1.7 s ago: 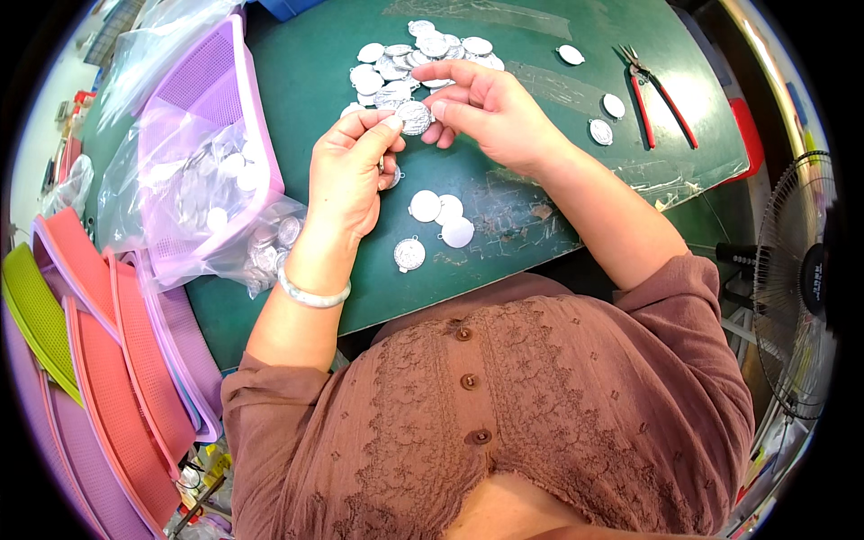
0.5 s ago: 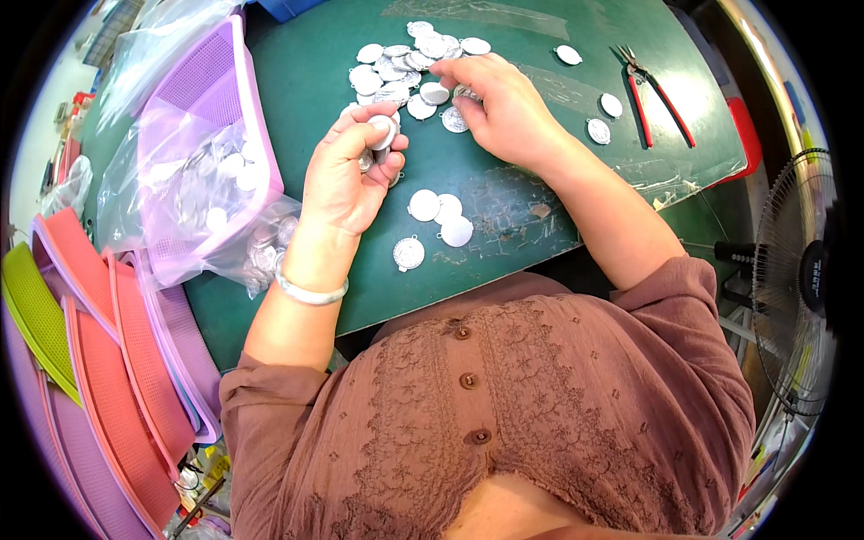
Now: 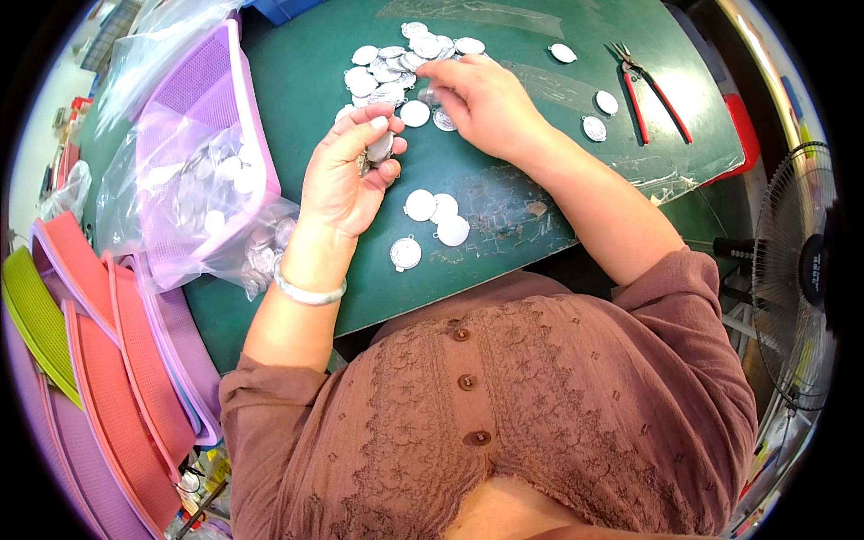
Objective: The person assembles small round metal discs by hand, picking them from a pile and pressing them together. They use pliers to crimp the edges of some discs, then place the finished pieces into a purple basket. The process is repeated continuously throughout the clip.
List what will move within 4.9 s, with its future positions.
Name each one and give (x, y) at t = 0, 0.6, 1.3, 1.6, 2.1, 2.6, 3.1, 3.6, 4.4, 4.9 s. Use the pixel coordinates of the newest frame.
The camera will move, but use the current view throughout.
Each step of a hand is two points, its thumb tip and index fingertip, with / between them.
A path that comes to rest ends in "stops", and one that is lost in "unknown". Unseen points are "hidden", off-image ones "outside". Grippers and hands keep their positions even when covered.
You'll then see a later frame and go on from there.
round silver disc: (429, 97) (412, 110) (400, 117) (398, 118) (397, 121) (373, 138) hidden hidden hidden hidden
round silver disc: (414, 113) (414, 113) (414, 113) (414, 113) (414, 113) (414, 113) (418, 110) (409, 119) (389, 120) (379, 145)
left hand: (378, 121)/(385, 109) (392, 123)/(396, 121) (370, 115)/(396, 117) (375, 115)/(391, 115) (373, 120)/(393, 117) (352, 115)/(365, 107) (386, 119)/(390, 113) (390, 117)/(393, 118) (387, 125)/(392, 109) (364, 123)/(374, 104)
right hand: (440, 94)/(426, 66) (430, 110)/(412, 82) (432, 120)/(404, 86) (434, 114)/(407, 74) (442, 108)/(410, 75) (429, 132)/(406, 96) (432, 100)/(416, 76) (431, 103)/(412, 82) (469, 116)/(437, 86) (467, 122)/(427, 89)

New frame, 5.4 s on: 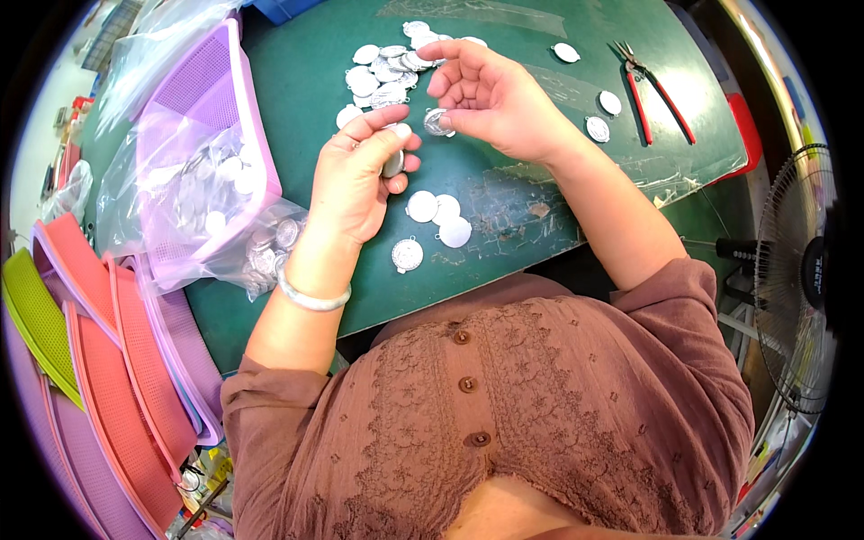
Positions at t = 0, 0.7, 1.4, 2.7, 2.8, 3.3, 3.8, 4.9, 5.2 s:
handful of silver discs: (391, 162) (391, 152) (396, 156) (106, 171) (129, 189) hidden hidden hidden hidden
round silver disc: (437, 121) (405, 116) (402, 126) hidden hidden hidden hidden hidden hidden
round silver disc: (386, 177) (386, 177) (386, 177) (386, 177) (386, 177) (386, 177) hidden (434, 95) (408, 106)
left hand: (402, 129)/(406, 114) (373, 108)/(407, 99) (403, 127)/(407, 105) (106, 157)/(113, 146) (129, 162)/(140, 155) (179, 76)/(186, 56) (374, 189)/(395, 156) (409, 93)/(419, 85) (396, 96)/(418, 91)
right hand: (447, 117)/(421, 60) (432, 132)/(418, 109) (435, 136)/(406, 80) (452, 90)/(440, 70) (470, 54)/(459, 37) (483, 46)/(472, 28) (470, 58)/(456, 39) (451, 87)/(437, 49) (444, 96)/(424, 53)

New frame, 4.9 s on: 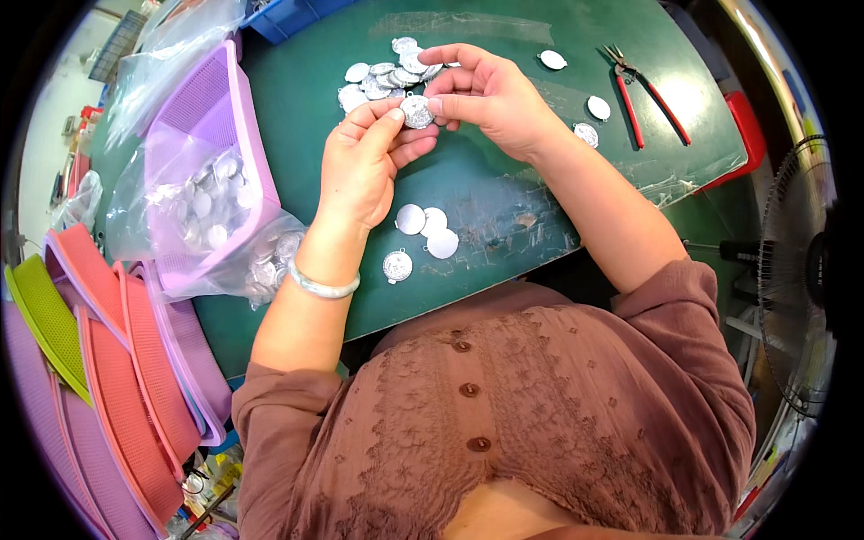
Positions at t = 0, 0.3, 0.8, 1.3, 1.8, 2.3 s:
round silver disc: (417, 112) (396, 123) stops
left hand: (395, 110)/(406, 102) (384, 114)/(406, 107) (386, 113)/(415, 103) (400, 123)/(418, 103) (410, 134)/(417, 106) (401, 142)/(416, 104)
right hand: (434, 103)/(421, 65) (426, 112)/(406, 71) (455, 117)/(429, 86) stops

